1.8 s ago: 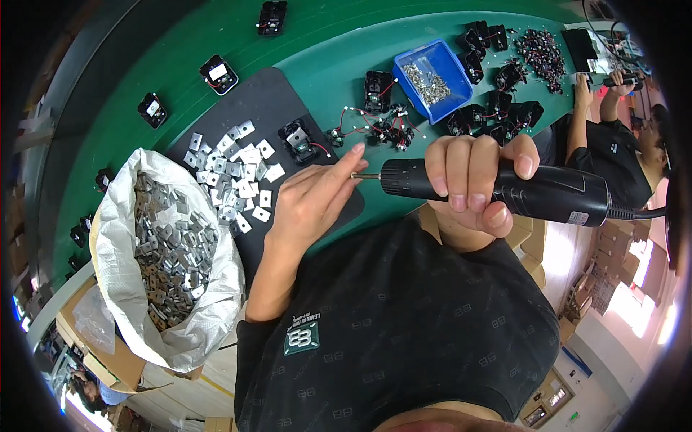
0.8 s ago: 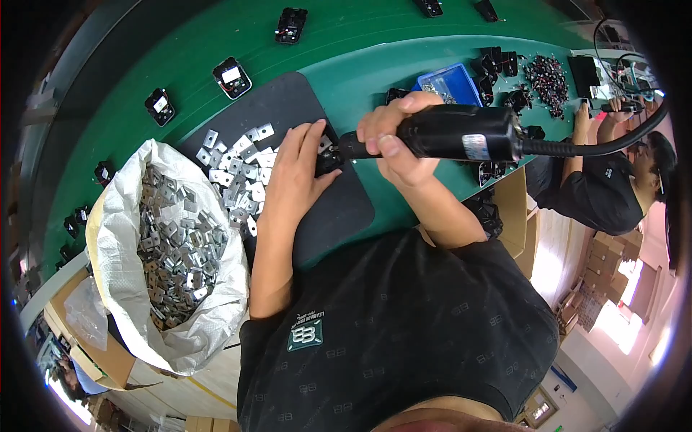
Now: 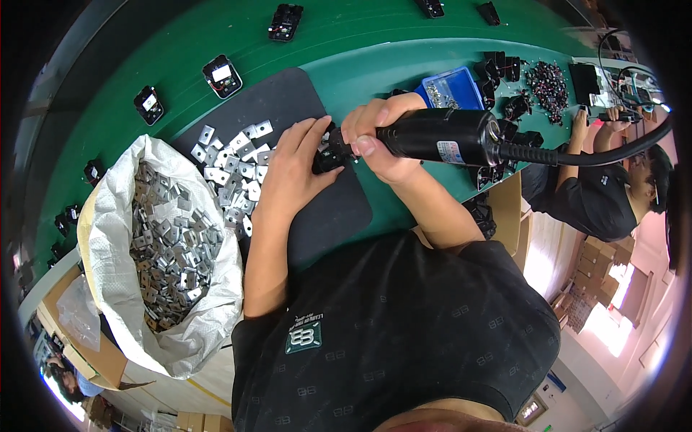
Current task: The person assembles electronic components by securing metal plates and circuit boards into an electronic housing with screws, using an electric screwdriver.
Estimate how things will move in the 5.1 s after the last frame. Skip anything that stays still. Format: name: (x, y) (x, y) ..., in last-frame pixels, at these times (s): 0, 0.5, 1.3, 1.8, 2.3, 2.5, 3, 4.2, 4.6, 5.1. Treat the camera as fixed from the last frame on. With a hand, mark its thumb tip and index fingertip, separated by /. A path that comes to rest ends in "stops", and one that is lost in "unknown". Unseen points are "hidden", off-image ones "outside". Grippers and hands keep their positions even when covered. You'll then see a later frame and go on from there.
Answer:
black electric screwdriver: (419, 136) (411, 131) (512, 93) (541, 118) (535, 117) (536, 121) (529, 97) (546, 110) (566, 137) (526, 88)
black electronic housing: (328, 152) (327, 150) (319, 31) stops
black electronic housing: (284, 23) (284, 23) (284, 23) (296, 77) (331, 138) stops
left hand: (333, 168)/(328, 119) (331, 165)/(327, 119) (285, 40)/outside (302, 89)/(271, 64) (307, 136)/(275, 116) (274, 134)/(262, 112) (263, 138)/(252, 118) (323, 123)/(319, 113) (463, 136)/(462, 125) (415, 130)/(413, 121)
right hand: (352, 144)/(385, 117) (349, 141)/(368, 95) (477, 77)/(497, 63) (516, 96)/(537, 83) (511, 95)/(530, 82) (517, 100)/(534, 86) (498, 79)/(514, 69) (529, 93)/(540, 76) (565, 130)/(571, 102) (493, 72)/(509, 61)

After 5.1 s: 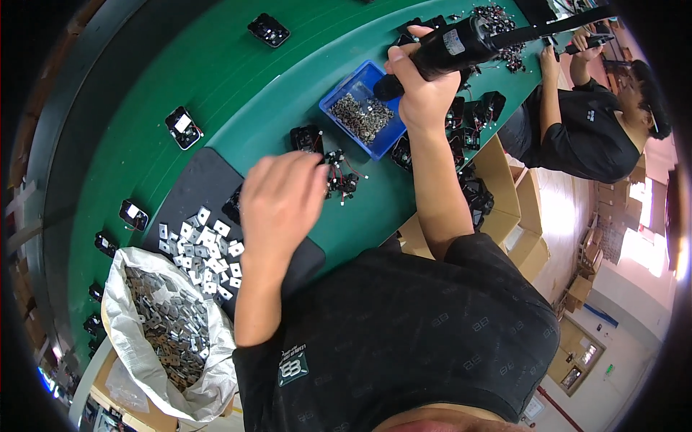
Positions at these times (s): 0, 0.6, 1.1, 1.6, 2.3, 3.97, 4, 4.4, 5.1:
black electric screwdriver: (441, 54) (468, 73) (492, 107) (488, 120) (446, 181) (412, 260) (409, 261) (391, 275) (334, 267)
black electronic housing: (234, 205) (234, 205) (234, 205) (234, 205) (250, 217) (251, 211) stops
small metal plate: hidden (199, 225) (206, 210) (231, 210) (249, 209) stops
left hand: (318, 170)/(312, 162) (206, 224)/(191, 214) (209, 212)/(201, 213) (234, 219)/(225, 221) (243, 211)/(233, 197) (312, 250)/(299, 245) (312, 250)/(298, 246) (306, 248)/(292, 244) (290, 241)/(273, 240)
right hand: (391, 54)/(408, 30) (436, 55)/(453, 30) (476, 89)/(495, 56) (475, 105)/(493, 65) (447, 195)/(460, 106) (428, 293)/(441, 202) (426, 296)/(440, 208) (400, 306)/(416, 246) (346, 295)/(340, 245)

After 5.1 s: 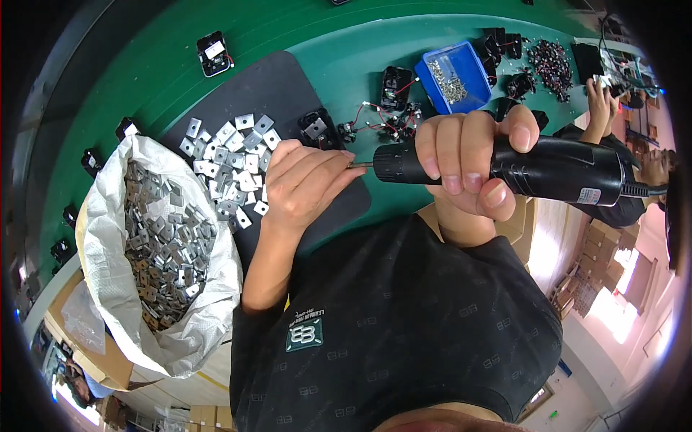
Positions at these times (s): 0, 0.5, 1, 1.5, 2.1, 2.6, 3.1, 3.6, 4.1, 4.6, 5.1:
black electric screwdriver: (503, 165) (439, 124) (420, 128) (433, 132) (524, 70) (523, 72) (560, 127) (562, 152) (557, 156) (553, 158) (549, 159)
black electronic housing: (318, 130) (322, 134) (321, 134) (325, 126) (265, 38) stops
black electronic housing: (396, 87) (396, 87) (396, 87) (396, 87) (396, 87) (396, 88) (310, 112) (309, 121) stops
small metal plate: (316, 129) (318, 129) (315, 129) (323, 120) (300, 79) (275, 33) stops
small metal plate: hidden hidden hidden hidden hidden hidden hidden (253, 138) (267, 134) (281, 122) (306, 145)
left hand: (358, 170)/(346, 161) (329, 160)/(312, 110) (326, 156)/(315, 108) (327, 146)/(316, 101) (296, 65)/(283, 20) (372, 116)/(390, 64) (314, 139)/(292, 87) (262, 141)/(247, 123) (268, 140)/(259, 139) (282, 133)/(274, 125) (302, 154)/(297, 147)
right hand: (496, 200)/(527, 142) (378, 128)/(417, 81) (351, 132)/(384, 99) (365, 142)/(400, 98) (489, 46)/(511, 40) (488, 48)/(510, 43) (557, 111)/(577, 94) (560, 142)/(588, 120) (552, 156)/(584, 127) (544, 158)/(574, 126) (537, 157)/(569, 124)

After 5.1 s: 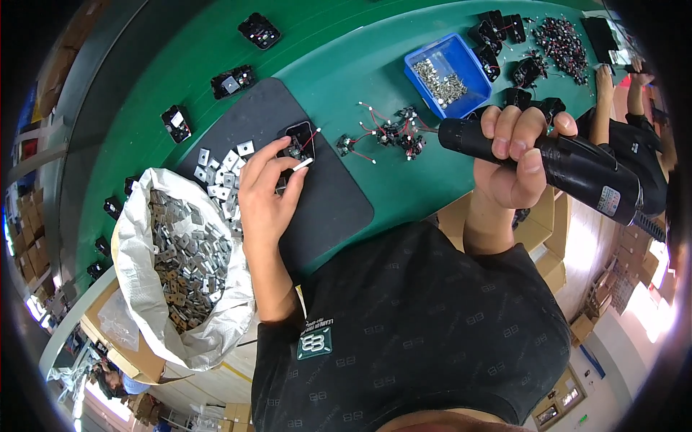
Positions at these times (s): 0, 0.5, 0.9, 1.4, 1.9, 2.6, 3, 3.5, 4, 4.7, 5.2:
black electric screwdriver: (543, 160) (540, 159) (539, 161) (526, 187) (510, 221) (457, 254) (417, 265) (361, 241) (352, 216) (349, 175) (346, 179)
black electronic housing: (298, 143) (282, 149) (294, 150) (296, 154) (296, 154) (296, 154) (296, 154) (296, 154) (296, 154) (310, 154) (311, 154)
small metal plate: (303, 164) (271, 147) (292, 144) (295, 148) (297, 152) (297, 152) (297, 152) (297, 152) (297, 152) (306, 149) (308, 148)
left hand: (301, 172)/(294, 167) (271, 154)/(263, 149) (293, 146)/(282, 135) (342, 176)/(335, 149) (366, 180)/(367, 172) (354, 197)/(346, 188) (335, 209)/(327, 198) (324, 200)/(314, 194) (320, 192)/(309, 185) (325, 176)/(289, 136) (323, 176)/(291, 135)
right hand: (528, 159)/(567, 112) (523, 159)/(562, 112) (519, 161)/(558, 111) (513, 210)/(551, 133) (493, 253)/(543, 189) (459, 297)/(512, 253) (427, 313)/(470, 265) (369, 273)/(384, 220) (362, 247)/(366, 188) (315, 174)/(332, 133) (306, 173)/(306, 152)

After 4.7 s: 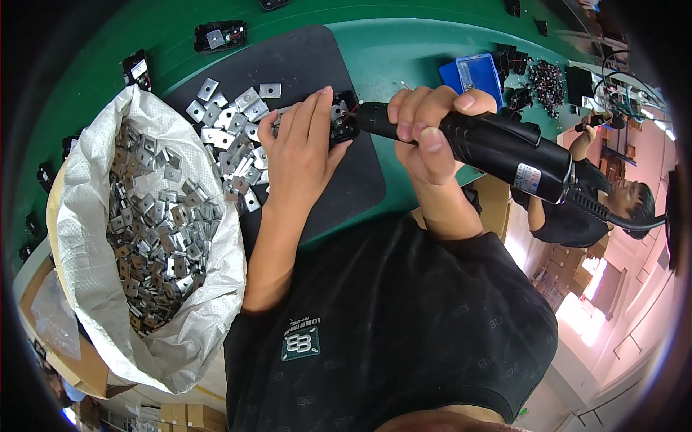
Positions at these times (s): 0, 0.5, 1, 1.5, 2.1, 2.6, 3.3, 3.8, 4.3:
black electric screwdriver: (467, 138) (453, 142) (452, 147) (454, 143) (460, 134) (577, 122) (520, 69) (539, 85) (560, 120)
black electronic housing: (343, 117) (342, 117) (342, 117) (344, 117) (348, 118) outside outside stops
black electronic housing: (272, 3) (272, 3) (272, 3) (272, 3) (272, 3) (272, 3) (241, 31) (342, 120) (342, 120)
small metal plate: (337, 111) (339, 110) (339, 109) (341, 109) (342, 108) outside outside stops
left hand: (343, 146)/(331, 90) (341, 145)/(334, 90) (343, 143)/(333, 91) (345, 143)/(335, 91) (349, 133)/(338, 83) (313, 9)/outside (268, 49)/(241, 3) (335, 152)/(318, 90) (260, 104)/(250, 94)
right hand: (415, 128)/(466, 97) (385, 127)/(426, 104) (391, 132)/(434, 102) (389, 130)/(429, 103) (397, 130)/(444, 86) (562, 111)/(577, 89) (493, 49)/(511, 45) (518, 65)/(535, 59) (554, 109)/(569, 93)

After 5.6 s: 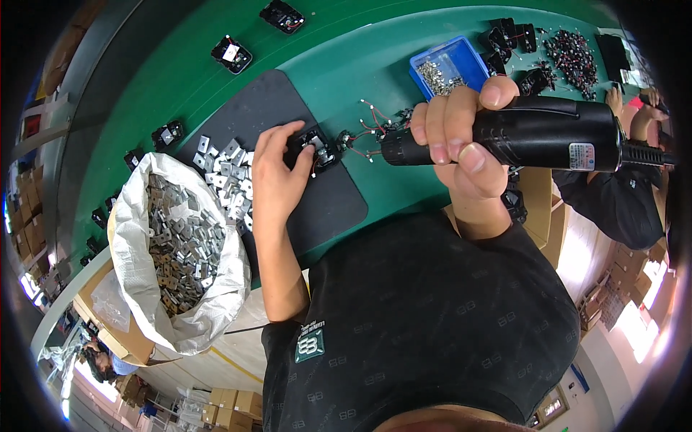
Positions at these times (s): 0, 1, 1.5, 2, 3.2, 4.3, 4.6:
black electric screwdriver: (506, 135) (473, 172) (406, 131) (394, 131) (408, 132) (477, 117) (535, 59)
black electronic housing: (315, 149) (312, 141) (323, 145) (322, 142) hidden (329, 128) (312, 31)
small metal plate: (315, 143) (311, 142) (320, 139) (318, 137) hidden (325, 125) (307, 28)
left hand: (306, 148)/(299, 127) (353, 184)/(332, 153) (334, 166)/(311, 121) (335, 161)/(313, 118) unknown
right hand: (463, 152)/(491, 78) (447, 210)/(481, 132) (343, 142)/(364, 96) (328, 147)/(351, 116) (344, 145)/(360, 108) (401, 135)/(418, 47) (488, 35)/(515, 19)

